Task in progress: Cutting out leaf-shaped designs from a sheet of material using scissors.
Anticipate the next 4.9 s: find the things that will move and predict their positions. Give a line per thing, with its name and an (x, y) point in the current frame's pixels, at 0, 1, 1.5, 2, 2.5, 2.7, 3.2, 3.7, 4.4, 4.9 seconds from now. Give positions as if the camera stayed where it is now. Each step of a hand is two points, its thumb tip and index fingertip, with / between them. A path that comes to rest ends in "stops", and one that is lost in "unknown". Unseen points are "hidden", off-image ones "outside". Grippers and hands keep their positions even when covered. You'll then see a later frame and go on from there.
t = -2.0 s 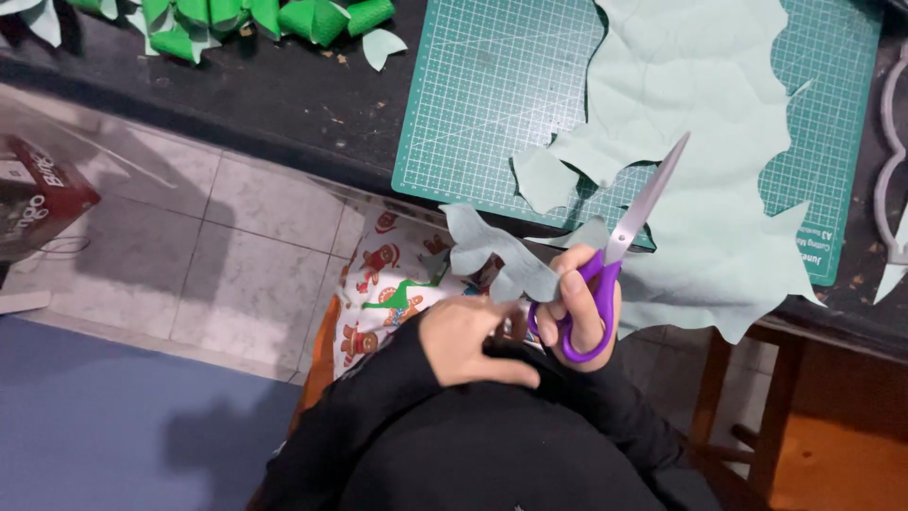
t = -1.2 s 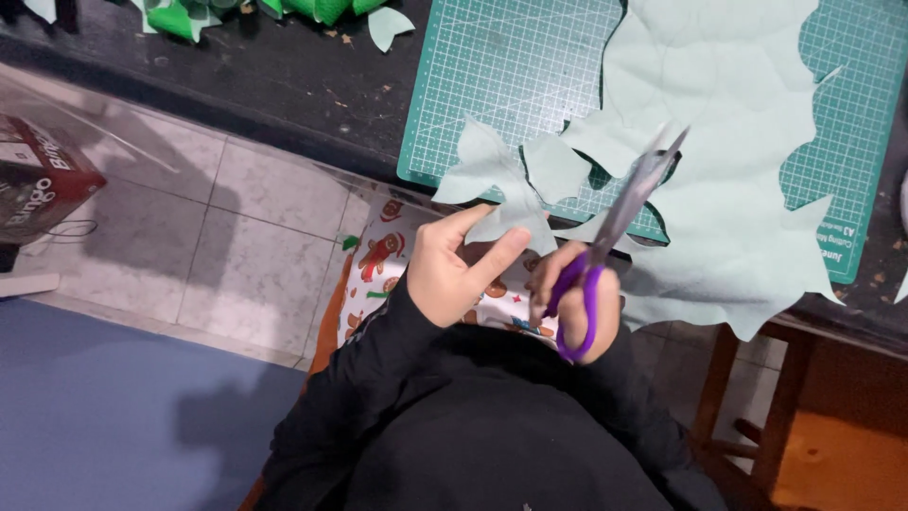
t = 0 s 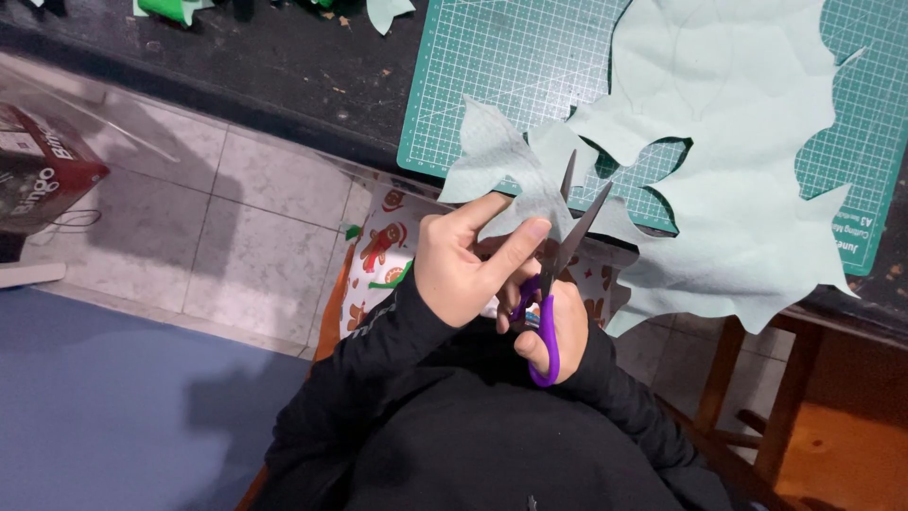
purple-handled scissors: (550, 270) (552, 274) (557, 275) (561, 281) (561, 279) (561, 278) (567, 279) (569, 280) (574, 280) (577, 276)
mint bow-shaped cutout: (511, 176) (512, 177) (515, 178) (522, 177) (532, 177) (532, 177) (537, 174) (550, 183) (557, 188) (559, 191)
left hand: (542, 227)/(534, 227) (546, 228)/(533, 234) (546, 228)/(522, 230) (545, 232)/(526, 218) (545, 230)/(541, 221) (544, 228)/(543, 222) (544, 228)/(539, 216) (547, 240)/(546, 222) (549, 242)/(549, 228) (550, 247)/(548, 229)
right hand: (522, 348)/(503, 296) (522, 349)/(524, 320) (525, 351)/(531, 322) (529, 357)/(543, 333) (530, 354)/(537, 321) (534, 354)/(535, 316) (537, 352)/(550, 329) (547, 358)/(544, 318) (556, 357)/(567, 325) (558, 355)/(567, 319)

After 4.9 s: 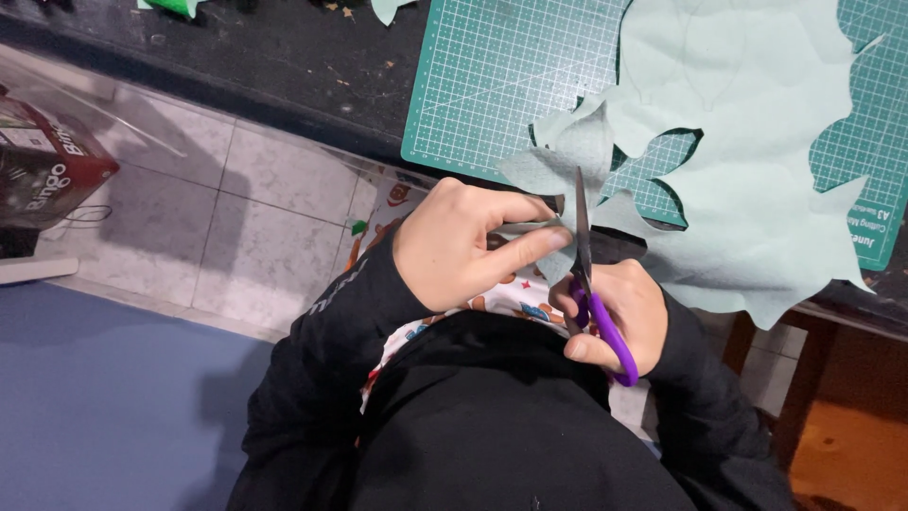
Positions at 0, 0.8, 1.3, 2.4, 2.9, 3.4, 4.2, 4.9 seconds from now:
mint bow-shaped cutout: (567, 185) (569, 190) (570, 196) (562, 198) (559, 198) (563, 203) (561, 213) (557, 228)
left hand: (558, 242)/(556, 224) (557, 226)/(563, 205) (569, 235)/(569, 229) (566, 215)/(549, 182) (565, 216)/(553, 204) (562, 202)/(547, 196) (562, 213)/(556, 198) (565, 223)/(567, 212)
right hand: (565, 353)/(574, 316) (556, 347)/(568, 311) (545, 342)/(529, 302) (547, 334)/(541, 305) (551, 334)/(551, 312) (548, 337)/(551, 313) (565, 341)/(575, 316) (571, 345)/(576, 307)

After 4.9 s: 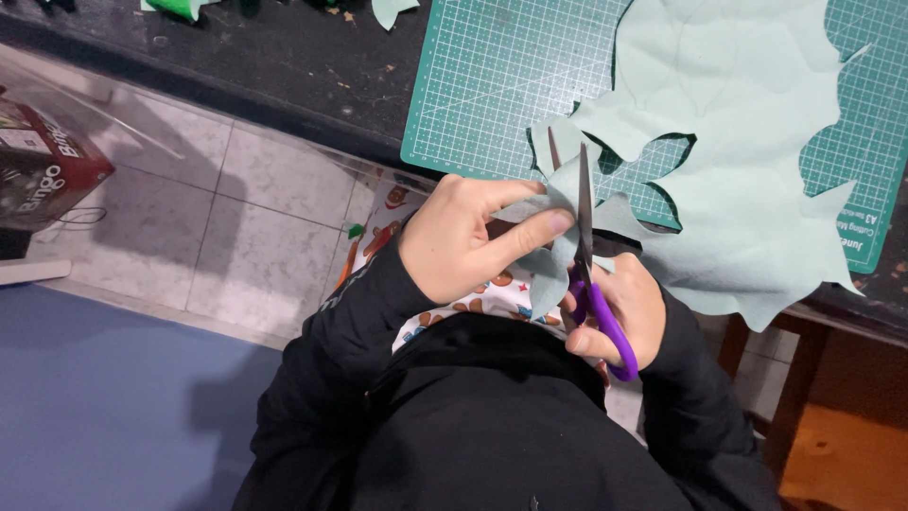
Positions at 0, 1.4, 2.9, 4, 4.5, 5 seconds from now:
mint bow-shaped cutout: (555, 230) (573, 237) (547, 245) (547, 250) (540, 261) (527, 262)
left hand: (563, 225)/(564, 214) (572, 220)/(567, 221) (564, 196)/(564, 196) (563, 210)/(559, 215) (563, 226)/(553, 237) (546, 234)/(539, 242)
right hand: (569, 346)/(573, 310) (556, 342)/(519, 277) (551, 335)/(548, 327) (557, 341)/(571, 323) (564, 349)/(565, 319) (553, 354)/(572, 328)

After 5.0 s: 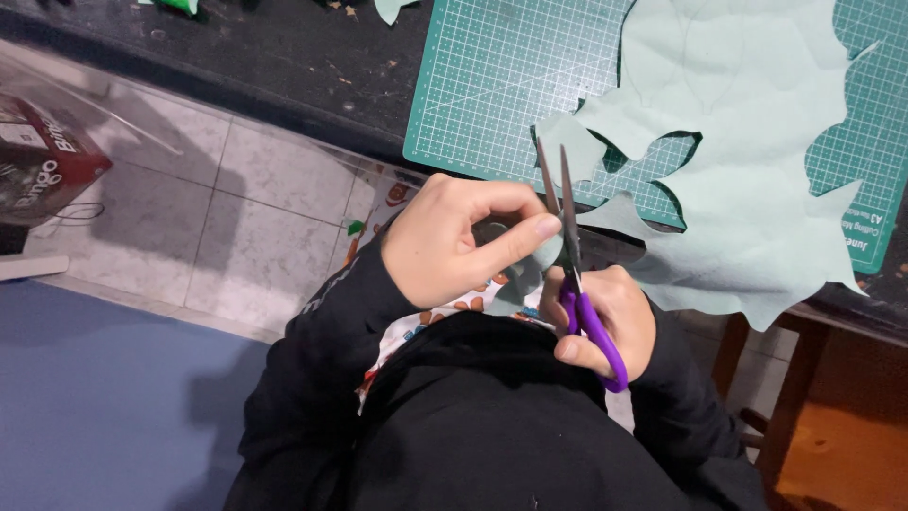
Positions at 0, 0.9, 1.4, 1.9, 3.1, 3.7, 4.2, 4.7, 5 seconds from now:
purple-handled scissors: (573, 267) (464, 294) (575, 292) (647, 304) (754, 349) outside (885, 286) (869, 284) (892, 333)
mint bow-shaped cutout: (531, 258) (358, 260) outside hidden hidden hidden hidden hidden hidden
large mint sheet of material: (735, 132) (735, 132) (735, 132) (735, 132) (735, 132) (735, 132) (735, 132) (735, 132) (756, 130)
small mint scrap: (569, 148) (569, 148) (569, 148) (569, 148) outside (577, 67) (555, 27) outside outside
left hand: (551, 230)/(543, 238) (349, 230)/(358, 233) outside unknown
right hand: (557, 351)/(575, 325) (472, 368)/(489, 344) (575, 357)/(567, 345) (643, 367)/(616, 347) (735, 401)/(690, 372) (828, 308)/(854, 332) (781, 280)/(835, 310) (777, 284)/(834, 299) (787, 306)/(838, 341)

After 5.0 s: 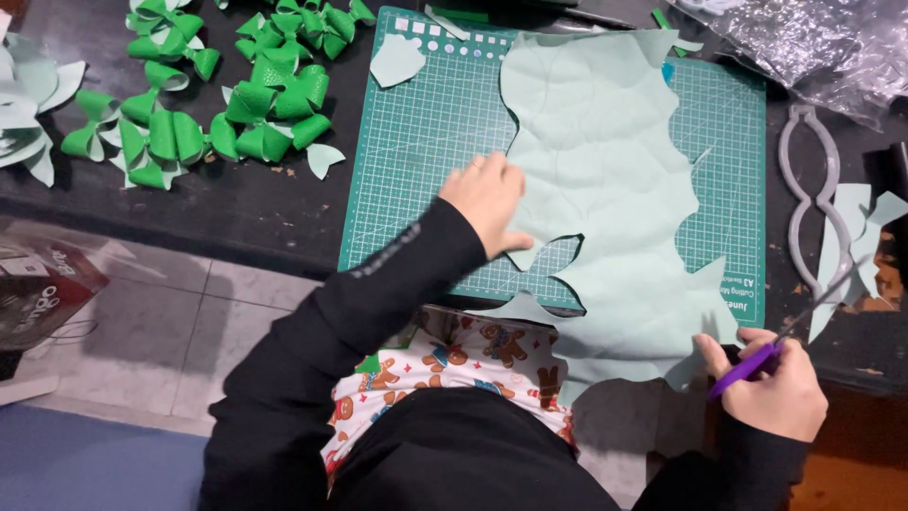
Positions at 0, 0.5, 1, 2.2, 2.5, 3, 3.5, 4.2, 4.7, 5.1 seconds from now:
purple-handled scissors: (780, 341) (869, 298) (810, 202) (646, 353) (671, 352) (740, 286) (789, 242) (653, 412) (668, 416) (624, 455)
large mint sheet of material: (603, 206) (616, 228) (598, 252) (577, 260) (582, 269) (593, 265) (591, 240) (582, 250) (587, 254) (593, 248)
left hand: (531, 238)/(505, 189) (545, 325)/(551, 306) (552, 398)/(551, 388) (408, 246)/(375, 228) (404, 282)/(387, 280) (494, 438)/(501, 402) (577, 411)/(578, 392) (590, 410)/(589, 406) (619, 415)/(627, 403) (624, 394)/(618, 385)
right hand: (698, 333)/(747, 356) (791, 294)/(826, 310) (755, 220)/(791, 214) (594, 366)/(616, 368) (614, 366)/(639, 370) (688, 304)/(715, 305) (729, 246)/(766, 241) (605, 415)/(610, 414) (626, 422)/(629, 421) (608, 492)/(589, 476)

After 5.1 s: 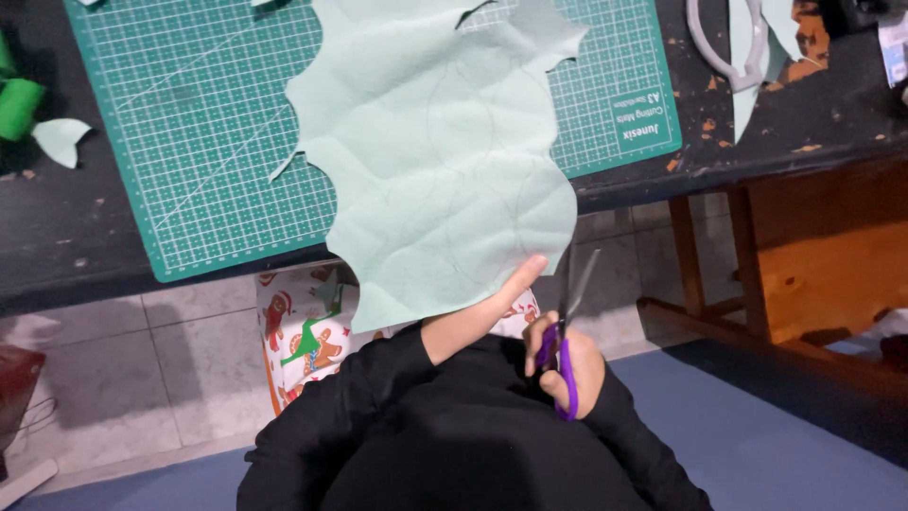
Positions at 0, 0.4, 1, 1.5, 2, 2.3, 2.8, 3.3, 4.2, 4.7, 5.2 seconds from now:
purple-handled scissors: (562, 326) (548, 311) (546, 308) (546, 304) (544, 303) (543, 303) stops
large mint sheet of material: (433, 114) (441, 119) (437, 122) (435, 120) (434, 121) (432, 120) (449, 136) (442, 144) stops
left hand: (540, 271)/(540, 255) (543, 264)/(544, 277) (541, 267)/(543, 279) (541, 267)/(542, 276) (538, 267)/(542, 280) (529, 270)/(531, 269) (538, 274)/(543, 299) (537, 276)/(530, 324) (538, 276)/(546, 293) (537, 273)/(531, 325) (534, 276)/(520, 335)
right hand: (546, 377)/(537, 354) (524, 365)/(526, 339) (520, 355)/(530, 334) (518, 354)/(529, 338) (513, 353)/(528, 340) (514, 356)/(528, 341) (528, 354)/(528, 337) (529, 354)/(504, 339) (534, 355)/(506, 334) (533, 352)/(508, 340) (531, 354)/(513, 344)

